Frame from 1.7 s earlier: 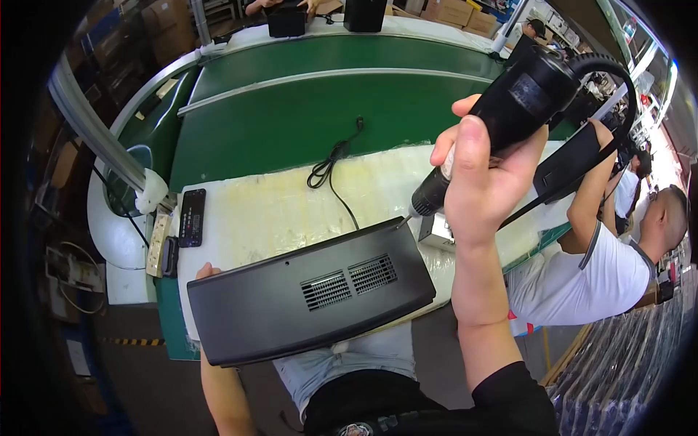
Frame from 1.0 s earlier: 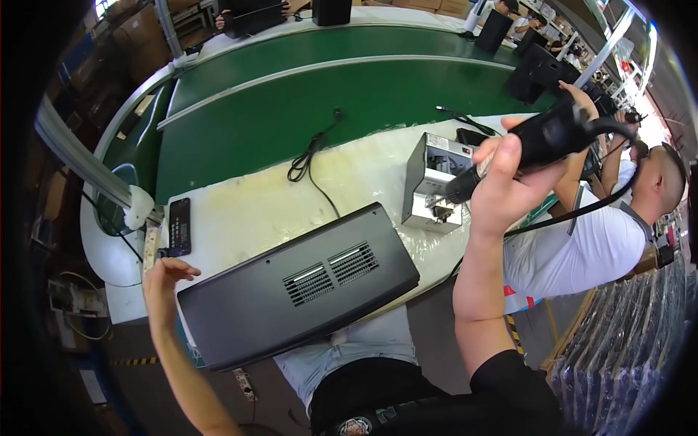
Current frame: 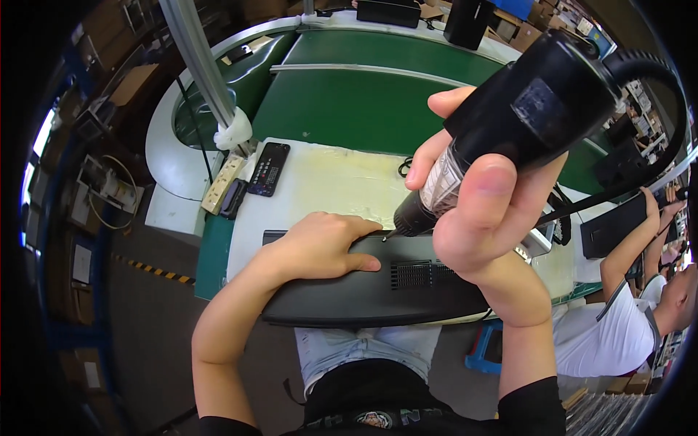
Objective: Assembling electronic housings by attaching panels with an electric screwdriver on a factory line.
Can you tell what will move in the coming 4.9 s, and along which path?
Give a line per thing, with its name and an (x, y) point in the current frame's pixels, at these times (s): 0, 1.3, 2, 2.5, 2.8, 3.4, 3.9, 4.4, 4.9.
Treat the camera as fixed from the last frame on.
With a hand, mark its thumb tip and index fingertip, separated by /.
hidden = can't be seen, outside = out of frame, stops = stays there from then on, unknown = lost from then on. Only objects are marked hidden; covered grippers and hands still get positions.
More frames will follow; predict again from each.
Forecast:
black vented housing with power cord: (376, 279) (331, 271) (448, 237) (452, 235) (452, 234) (396, 222) (410, 223) (418, 232) (416, 240)
black corded electric screwdriver: (502, 136) (589, 220) (680, 179) (632, 83) (624, 75) (595, 238) (602, 269) (556, 118) (485, 98)
left hand: (376, 267)/(377, 231) (208, 186)/(213, 217) (522, 202)/(499, 149) (519, 201)/(498, 148) (522, 207)/(497, 152) (331, 172)/(345, 180) (429, 134)/(410, 159) (416, 204)/(408, 205) (413, 222)/(402, 195)
right hand: (495, 167)/(515, 81) (588, 214)/(611, 208) unknown

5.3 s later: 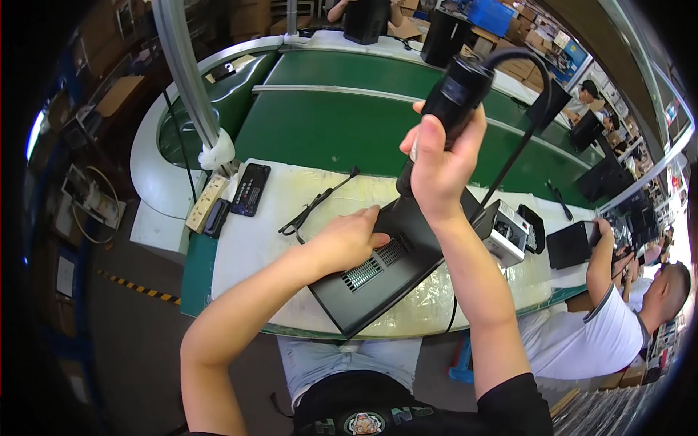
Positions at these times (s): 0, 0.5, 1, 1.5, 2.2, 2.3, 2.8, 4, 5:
black vented housing with power cord: (395, 257) (407, 242) (392, 248) (354, 275) (345, 282) (349, 282) (394, 246) (337, 285) (390, 149)
black corded electric screwdriver: (442, 122) (562, 246) (552, 254) (322, 180) (261, 187) (256, 181) (555, 248) (249, 192) (510, 260)
left hand: (386, 240)/(374, 213) (312, 275)/(293, 245) (326, 272)/(318, 250) (331, 269)/(322, 248) (332, 270)/(324, 251) (332, 269)/(323, 251) (311, 269)/(302, 248) (331, 282)/(315, 251) (370, 160)/(374, 163)
right hand: (429, 116)/(453, 90) (563, 239)/(582, 235) (586, 257)/(574, 217) (377, 181)/(410, 80) (328, 198)/(357, 117) (333, 196)/(355, 115) (555, 242)/(582, 239) (298, 219)/(332, 133) (527, 257)/(525, 235)

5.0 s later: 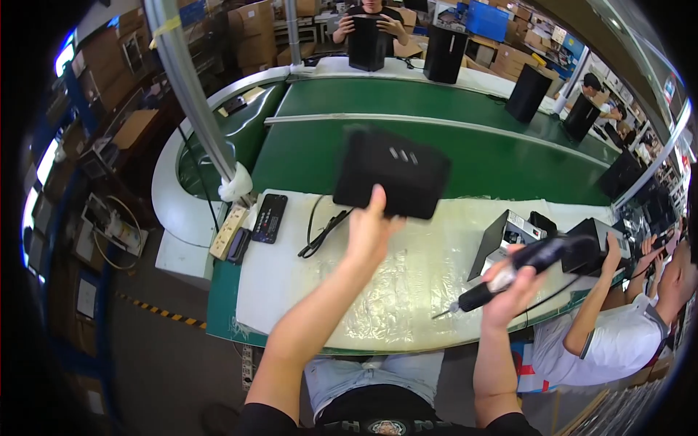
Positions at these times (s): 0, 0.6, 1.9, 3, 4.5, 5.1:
black vented housing with power cord: (393, 174) (407, 114) (384, 105) stops
black corded electric screwdriver: (513, 270) (440, 235) (446, 260) stops
left hand: (377, 186)/(383, 188) (358, 77)/(364, 99) (351, 224)/(352, 237) (357, 225)/(359, 237) stops
right hand: (531, 265)/(530, 244) (427, 247)/(442, 232) (364, 234)/(360, 233) stops

